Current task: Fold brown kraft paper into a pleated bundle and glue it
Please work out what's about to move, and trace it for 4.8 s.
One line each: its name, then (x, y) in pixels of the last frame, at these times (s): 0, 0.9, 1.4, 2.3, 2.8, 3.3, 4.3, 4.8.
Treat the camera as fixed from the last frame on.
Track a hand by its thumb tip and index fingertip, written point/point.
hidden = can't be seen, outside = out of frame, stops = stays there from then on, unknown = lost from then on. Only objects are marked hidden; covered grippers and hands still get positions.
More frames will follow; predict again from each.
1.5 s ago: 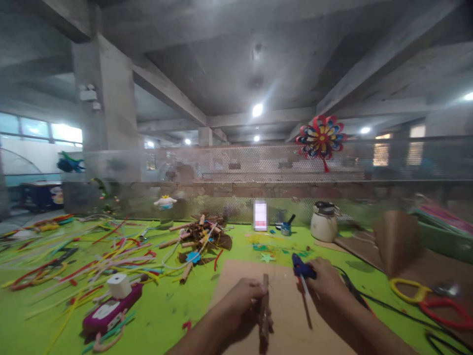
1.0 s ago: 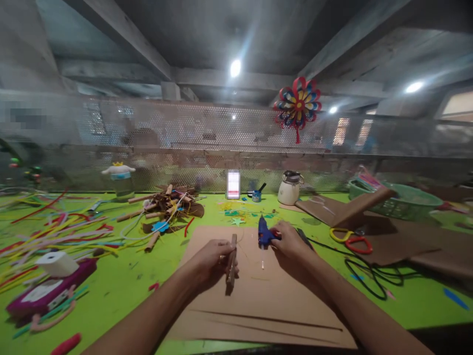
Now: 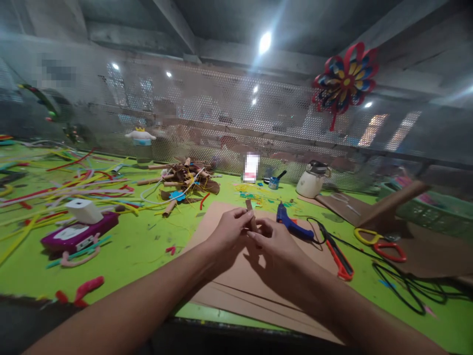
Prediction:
pleated brown kraft paper bundle: (251, 218) (247, 223) (247, 223) (254, 222) (250, 222) (248, 223) (242, 232) (248, 230)
left hand: (257, 213)/(254, 221) (249, 213)/(245, 219) (251, 213)/(245, 220) (259, 214)/(254, 222) (254, 214)/(250, 220) (252, 214)/(248, 220) (243, 204)/(244, 208) (254, 206)/(258, 212)
right hand: (248, 234)/(249, 229) (250, 239)/(254, 244) (249, 239)/(256, 245) (253, 231)/(257, 244) (253, 239)/(253, 246) (252, 241)/(253, 251) (246, 255)/(249, 267) (280, 213)/(278, 228)

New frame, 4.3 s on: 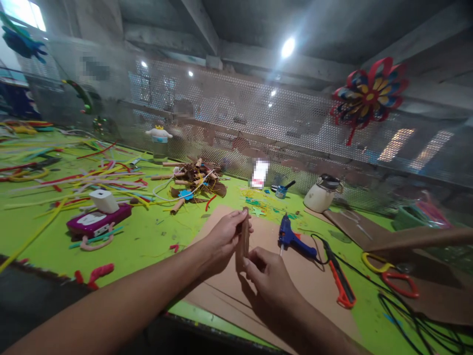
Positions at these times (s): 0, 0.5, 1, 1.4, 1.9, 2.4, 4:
pleated brown kraft paper bundle: (243, 240) (250, 239) (259, 242) (261, 244) (256, 247) stops
left hand: (248, 212)/(248, 217) (258, 216)/(261, 223) (267, 223)/(268, 228) (268, 225)/(269, 230) (262, 220)/(263, 224) (261, 220)/(264, 225) (261, 224)/(264, 229)
right hand: (245, 264)/(247, 276) (283, 227)/(279, 242) (257, 240)/(259, 243) (261, 239)/(260, 247) (260, 245)/(258, 243) (274, 232)/(272, 247) (270, 233)/(267, 243)

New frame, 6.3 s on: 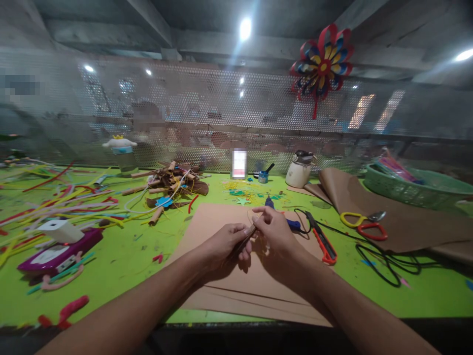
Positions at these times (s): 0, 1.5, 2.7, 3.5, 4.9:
pleated brown kraft paper bundle: (245, 240) (246, 233) (244, 217) (226, 207) (245, 206)
left hand: (253, 227)/(255, 244) (247, 226)/(258, 236) (250, 207)/(257, 212) (227, 192)/(234, 194) (254, 208)/(259, 212)
right hand: (253, 217)/(254, 212) (261, 209)/(262, 203) (262, 206)/(251, 201) (292, 192)/(289, 187) (253, 222)/(250, 222)

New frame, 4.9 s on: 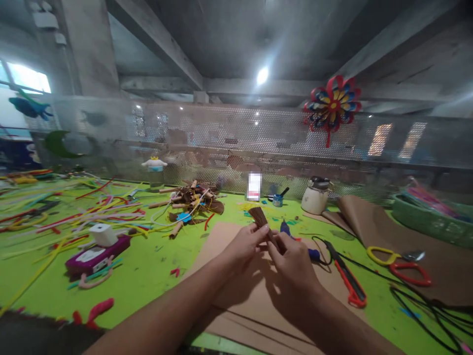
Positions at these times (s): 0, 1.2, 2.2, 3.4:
pleated brown kraft paper bundle: (263, 225) (267, 235) (266, 236) (272, 238)
left hand: (273, 227)/(278, 233) (277, 236)/(278, 240) (269, 234)/(272, 240) (286, 251)/(280, 253)

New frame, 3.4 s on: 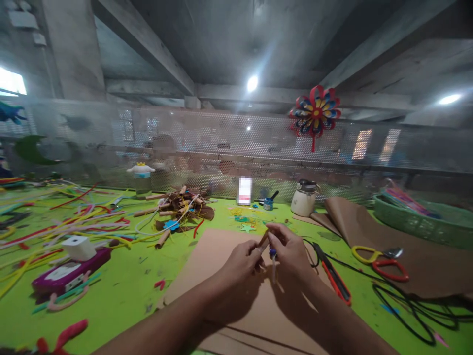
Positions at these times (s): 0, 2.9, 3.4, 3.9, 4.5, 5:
pleated brown kraft paper bundle: (261, 244) (257, 215) (168, 200) (220, 228) (210, 197) (224, 217)
left hand: (273, 256)/(269, 258) (253, 229)/(258, 225) (175, 208)/(190, 210) (222, 229)/(228, 235) (214, 203)/(219, 202) (228, 219)/(231, 219)
right hand: (269, 235)/(266, 228) (251, 203)/(248, 199) (261, 206)/(255, 211) (273, 228)/(272, 233) (301, 207)/(299, 211) (293, 224)/(292, 228)

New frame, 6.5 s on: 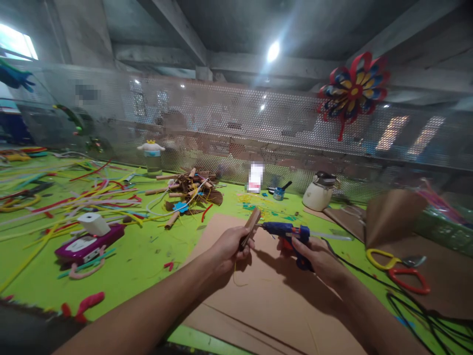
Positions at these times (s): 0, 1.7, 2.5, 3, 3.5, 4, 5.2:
pleated brown kraft paper bundle: (249, 228) (242, 224) (213, 200) (215, 200) (227, 205) (234, 210) (248, 226)
blue hot glue gun: (288, 233) hidden (294, 245) stops
left hand: (252, 230)/(254, 235) (244, 227)/(247, 228) (217, 203)/(219, 202) (219, 205)/(220, 204) (230, 208)/(232, 210) (237, 215)/(241, 215) (257, 234)/(254, 235)

